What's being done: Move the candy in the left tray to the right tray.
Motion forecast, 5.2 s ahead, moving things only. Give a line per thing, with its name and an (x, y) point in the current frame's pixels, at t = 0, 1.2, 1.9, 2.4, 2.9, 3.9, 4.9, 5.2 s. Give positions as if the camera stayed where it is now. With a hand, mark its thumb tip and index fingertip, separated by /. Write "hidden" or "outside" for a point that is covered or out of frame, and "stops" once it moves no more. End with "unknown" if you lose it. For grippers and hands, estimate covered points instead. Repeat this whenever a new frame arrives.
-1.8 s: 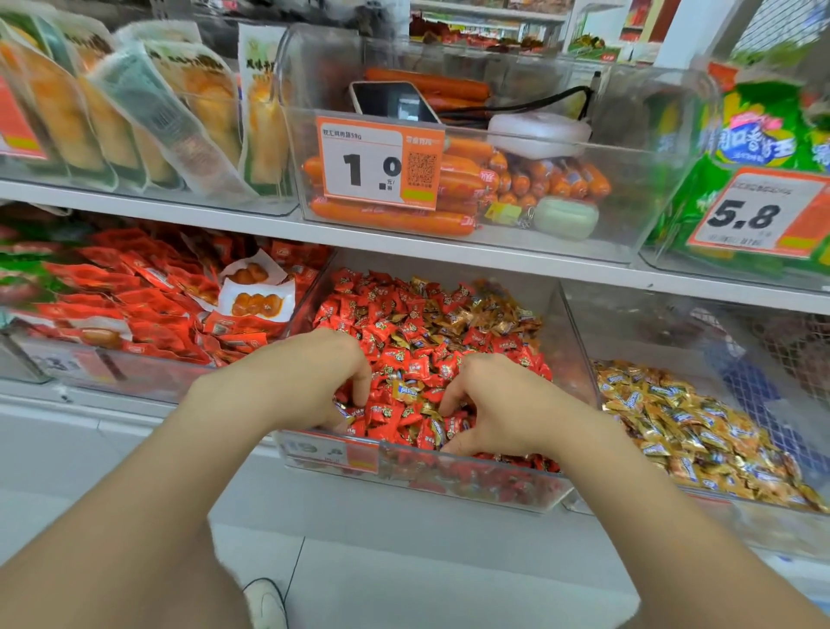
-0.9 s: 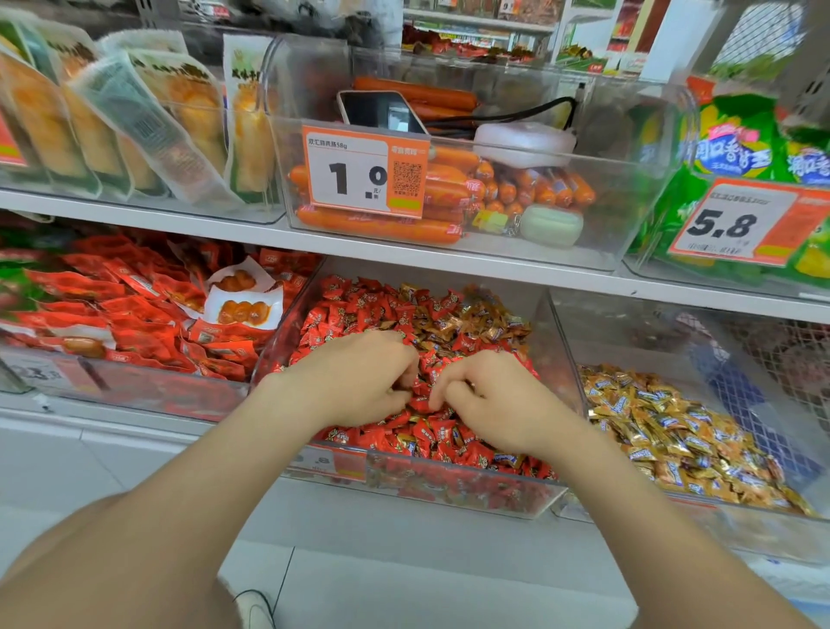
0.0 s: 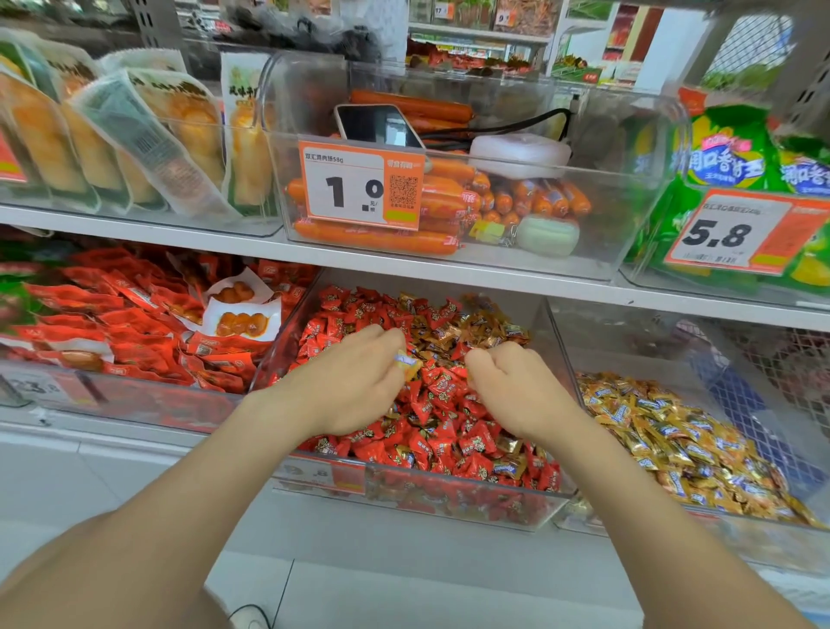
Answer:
handful of gold-wrapped candies: (407, 364) hidden hidden hidden (440, 367) hidden hidden hidden
handful of gold-wrapped candies: hidden hidden hidden (460, 345) (549, 357) hidden hidden hidden
left hand: (397, 361)/(390, 369) (392, 311)/(363, 361) (406, 379)/(386, 334) (394, 347)/(389, 341) (458, 366)/(434, 389) (674, 451)/(676, 439) (468, 357)/(413, 297) (468, 386)/(430, 306)
right hand: (473, 352)/(496, 389) (431, 340)/(466, 377) (428, 354)/(419, 324) (447, 329)/(450, 322) (538, 338)/(523, 338) (756, 440)/(712, 420) (459, 315)/(471, 319) (453, 307)/(451, 335)

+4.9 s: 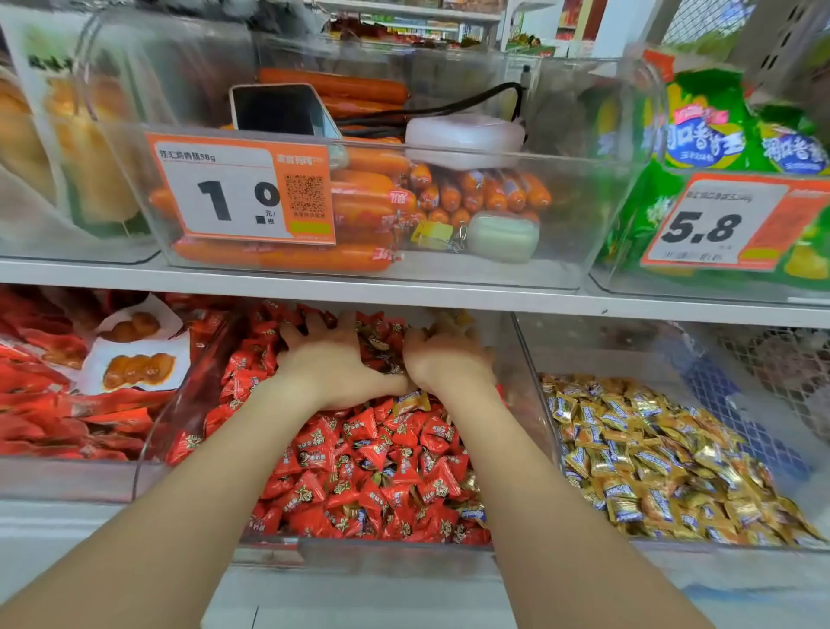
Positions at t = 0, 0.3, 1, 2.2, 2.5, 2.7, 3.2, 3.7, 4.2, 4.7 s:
handful of gold-wrapped candies: hidden hidden hidden (436, 364) (452, 382) (445, 356) (442, 357) (440, 357) (438, 358) (537, 385)
handful of gold-wrapped candies: hidden hidden hidden hidden (362, 375) (366, 369) (368, 373) (369, 376) (371, 380) (416, 388)
left hand: (424, 381)/(361, 310) (425, 419)/(381, 320) (376, 471)/(356, 340) (365, 400)/(379, 403) (352, 364)/(379, 363) (350, 374)/(376, 358) (333, 353)/(361, 339) (361, 398)/(384, 357) (366, 358)/(380, 375) (404, 363)/(430, 369)
right hand: (413, 329)/(430, 329) (406, 320)/(409, 349) (429, 412)/(373, 354) (426, 354)/(432, 346) (441, 348)/(436, 352) (439, 354)/(429, 354) (434, 369)/(408, 349) (368, 414)/(375, 381) (418, 359)/(428, 341) (518, 371)/(509, 365)

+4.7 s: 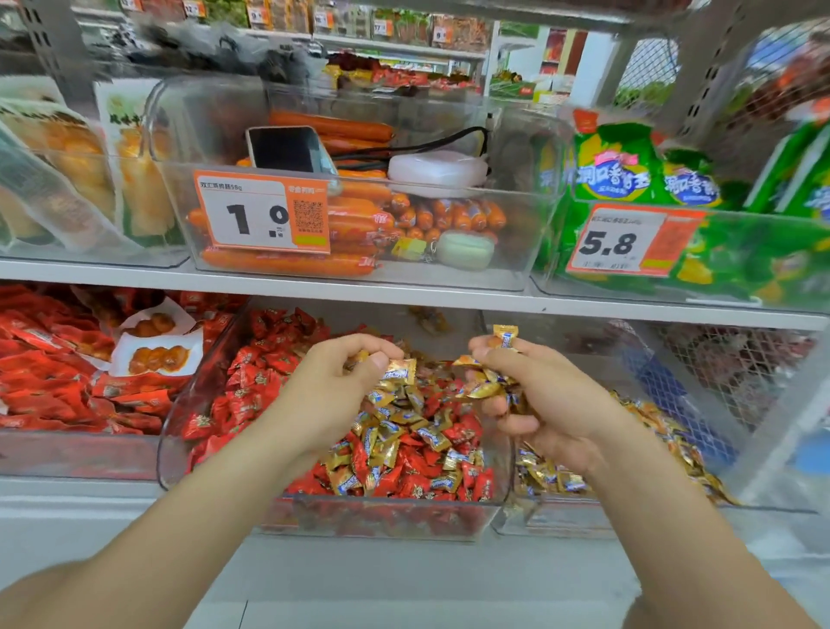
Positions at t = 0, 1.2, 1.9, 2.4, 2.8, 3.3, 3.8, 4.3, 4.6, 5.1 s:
handful of gold-wrapped candies: hidden hidden hidden hidden hidden hidden (349, 445) (326, 384) (313, 349) (319, 349)
left hand: (382, 351)/(403, 355) (381, 403)/(417, 387) (388, 397)/(397, 390) (337, 367)/(338, 396) (354, 412)/(353, 430) (356, 487)/(330, 433) (358, 463)/(334, 441) (343, 363)/(307, 404) (324, 345)/(306, 353) (330, 371)/(350, 353)
right hand: (474, 358)/(468, 354) (478, 420)/(450, 410) (442, 388)/(406, 380) (410, 382)/(425, 406) (372, 402)/(371, 408) (372, 451)/(363, 422) (400, 413)/(393, 405) (397, 365)/(426, 413) (405, 387)/(384, 366) (375, 384)/(354, 365)

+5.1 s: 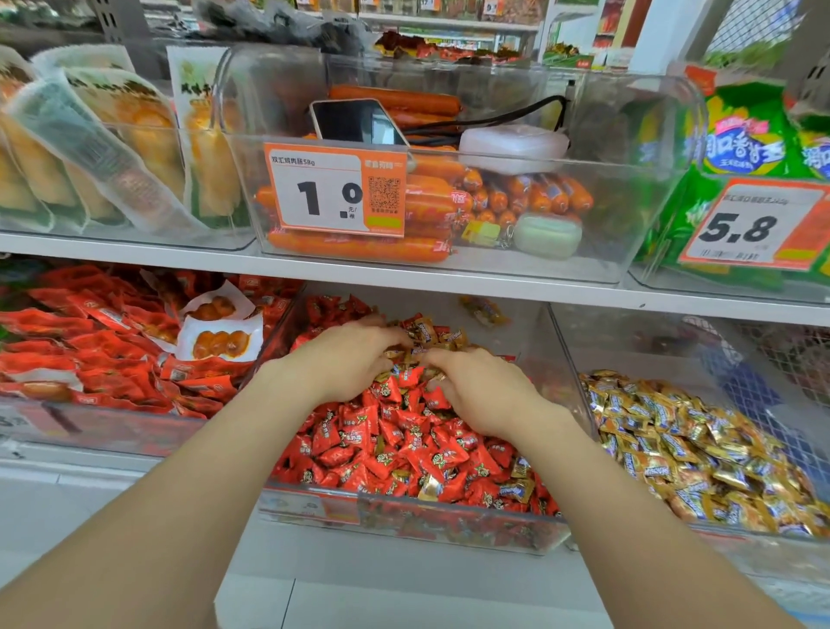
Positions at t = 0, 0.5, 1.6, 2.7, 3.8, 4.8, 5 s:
left hand: (388, 362)/(408, 344) (392, 333)/(394, 337) (745, 444)/(683, 434) (435, 413)/(422, 374) (497, 426)/(495, 445) (456, 431)/(476, 442) (481, 464)/(484, 462)
right hand: (436, 379)/(413, 357) (464, 339)/(469, 333) (802, 447)/(738, 402) (497, 412)/(482, 404) (561, 404)/(515, 399) (506, 446)/(494, 431) (530, 386)/(506, 371)

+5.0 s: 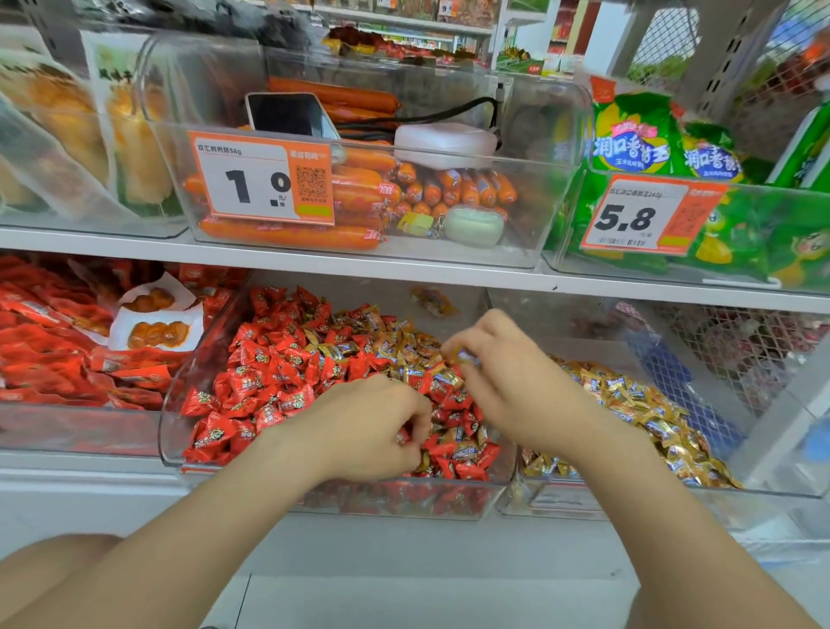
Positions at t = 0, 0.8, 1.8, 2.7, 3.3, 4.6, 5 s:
handful of gold-wrapped candies: hidden hidden (347, 336) (441, 373) hidden hidden hidden
handful of gold-wrapped candies: (464, 357) hidden (404, 347) (583, 344) hidden hidden hidden
handful of gold-wrapped candies: hidden hidden hidden hidden hidden (430, 380) (420, 349)
left hand: (417, 439)/(421, 437) (371, 327)/(357, 329) (357, 349)/(341, 349) (469, 373)/(425, 402) (622, 432)/(609, 389) (386, 350)/(367, 381) (307, 340)/(300, 344)
right hand: (461, 364)/(441, 352) (462, 359)/(408, 345) (388, 365)/(381, 341) (566, 349)/(566, 359) (695, 422)/(663, 394) (421, 384)/(407, 381) (431, 346)/(422, 349)

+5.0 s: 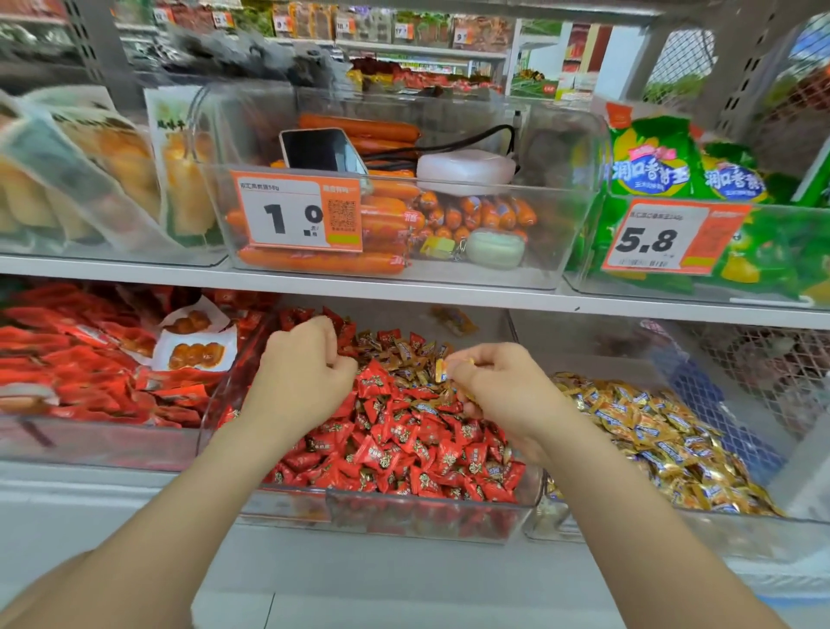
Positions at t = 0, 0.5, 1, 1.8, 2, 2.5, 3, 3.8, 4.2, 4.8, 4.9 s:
handful of gold-wrapped candies: hidden hidden hidden (346, 352) (340, 345) (343, 335) hidden hidden hidden hidden hidden
left hand: (335, 361)/(328, 365) (350, 399)/(352, 372) (344, 387)/(354, 374) (360, 332)/(353, 353) (343, 323)/(349, 339) (347, 323)/(356, 336) (385, 328)/(369, 374) (651, 478)/(641, 421) (565, 419)/(571, 418) (415, 447)/(335, 368) (412, 447)/(336, 365)
right hand: (455, 366)/(445, 370) (426, 359)/(404, 366) (404, 412)/(425, 411) (405, 347)/(414, 364) (410, 362)/(390, 334) (384, 368)/(377, 348) (429, 357)/(430, 366) (735, 476)/(671, 396) (633, 407)/(604, 395) (412, 407)/(441, 377) (406, 396)/(444, 379)

